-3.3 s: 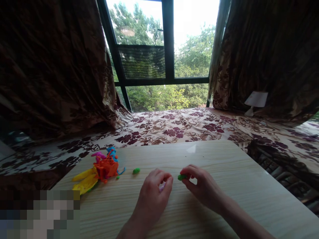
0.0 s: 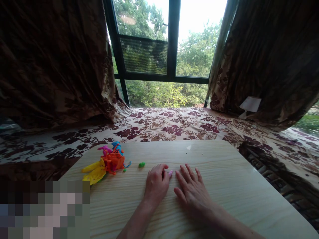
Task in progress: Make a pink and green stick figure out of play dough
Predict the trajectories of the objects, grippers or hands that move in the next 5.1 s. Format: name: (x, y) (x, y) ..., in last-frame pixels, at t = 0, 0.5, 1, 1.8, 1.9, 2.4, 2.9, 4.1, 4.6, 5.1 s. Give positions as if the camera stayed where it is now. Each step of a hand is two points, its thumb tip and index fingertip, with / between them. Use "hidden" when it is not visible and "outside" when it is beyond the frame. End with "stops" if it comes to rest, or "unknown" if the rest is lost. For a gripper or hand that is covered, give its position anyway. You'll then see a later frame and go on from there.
right hand: (176, 187)/(175, 171) (188, 148)/(186, 145) (185, 165)/(183, 167) (195, 155)/(191, 149) (191, 157)/(189, 149) (190, 162)/(191, 152) (186, 169)/(188, 156) (183, 169)/(185, 156) (182, 173)/(184, 159) (182, 174)/(182, 160)

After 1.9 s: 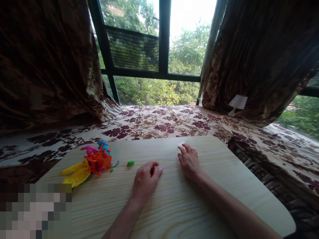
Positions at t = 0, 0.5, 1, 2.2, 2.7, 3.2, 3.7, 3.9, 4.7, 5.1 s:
right hand: (181, 153)/(179, 146) (180, 158)/(181, 149) (176, 165)/(179, 153) (173, 166)/(175, 153) (172, 169)/(174, 155) (171, 171)/(172, 157) (171, 171)/(172, 158) (170, 156)/(172, 146) (168, 175)/(168, 158) (169, 164)/(170, 152)

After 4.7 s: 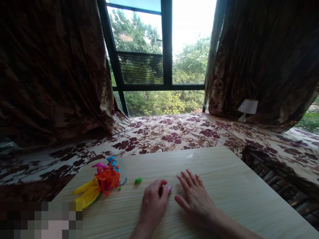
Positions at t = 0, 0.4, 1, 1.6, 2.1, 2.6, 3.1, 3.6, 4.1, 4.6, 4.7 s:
green play dough piece: hidden hidden hidden hidden hidden hidden (195, 180) (195, 177) (196, 191) (197, 200) (198, 204)
right hand: (177, 198)/(177, 177) (178, 183)/(178, 169) (175, 190)/(175, 173) (175, 181)/(176, 168) (176, 183)/(176, 169) (175, 182)/(178, 165) (193, 160)/(191, 151) (194, 158)/(193, 154) (195, 183)/(201, 189) (192, 174)/(187, 165) (192, 180)/(186, 169)

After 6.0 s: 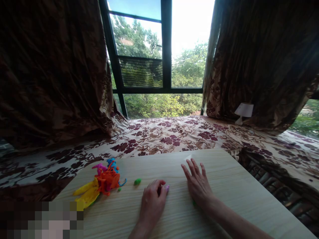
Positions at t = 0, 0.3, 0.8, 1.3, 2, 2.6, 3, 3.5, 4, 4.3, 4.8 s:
green play dough piece: (194, 202) hidden hidden hidden hidden (192, 198) hidden hidden hidden (189, 195) (190, 189)
left hand: (167, 185)/(167, 186) (167, 185)/(167, 186) (167, 185)/(167, 186) (167, 185)/(167, 186) (166, 185)/(167, 185) (166, 185)/(167, 185) (167, 184)/(168, 184) (167, 184)/(167, 184) (167, 184)/(167, 184) (167, 183)/(167, 184) (163, 179)/(166, 180)
right hand: (191, 181)/(183, 167) (197, 195)/(186, 180) (199, 195)/(186, 180) (192, 195)/(188, 180) (186, 188)/(186, 173) (184, 176)/(184, 165) (185, 190)/(184, 175) (183, 193)/(181, 176) (182, 194)/(181, 177) (180, 173)/(181, 162) (183, 161)/(182, 153)

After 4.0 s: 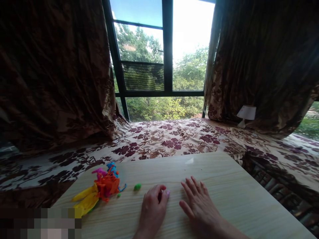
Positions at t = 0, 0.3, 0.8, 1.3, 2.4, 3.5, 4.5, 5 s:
pink play dough stick: (168, 194) (168, 194) (168, 194) (179, 206) (200, 196) (202, 197) (198, 194) (198, 193)
green play dough piece: hidden (190, 203) (191, 196) (196, 195) (180, 187) (180, 192) (178, 192) (182, 191)
left hand: (167, 190)/(167, 190) (167, 190)/(167, 190) (163, 185)/(166, 187) (172, 196)/(167, 203) (181, 193)/(181, 186) (186, 197)/(183, 189) (184, 193)/(185, 190) (184, 194)/(182, 190)
right hand: (182, 202)/(181, 183) (180, 179)/(182, 167) (184, 166)/(182, 158) (205, 195)/(201, 195) (187, 191)/(181, 186) (186, 191)/(182, 191) (185, 191)/(180, 193) (186, 192)/(182, 188)

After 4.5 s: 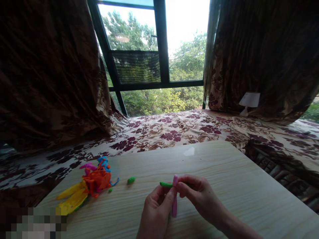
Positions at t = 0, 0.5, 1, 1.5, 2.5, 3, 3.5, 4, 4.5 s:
pink play dough stick: (175, 197) (179, 193) (175, 193) (175, 195) (176, 195) (179, 196) (177, 194) (176, 198) (180, 203)
green play dough piece: (170, 185) (175, 184) (173, 183) (173, 185) (176, 186) (178, 186) (177, 182) (174, 186) (177, 190)
left hand: (177, 186)/(180, 182) (177, 187)/(176, 183) (176, 188)/(176, 181) (175, 187)/(176, 185) (177, 190)/(180, 180) (181, 194)/(185, 185) (180, 191)/(184, 184) (178, 189)/(180, 180) (182, 193)/(185, 187)
right hand: (179, 184)/(173, 186) (180, 185)/(176, 181) (179, 186)/(173, 182) (179, 187)/(174, 185) (179, 189)/(175, 185) (181, 189)/(179, 193) (182, 188)/(177, 185) (182, 186)/(178, 185) (183, 181)/(179, 188)

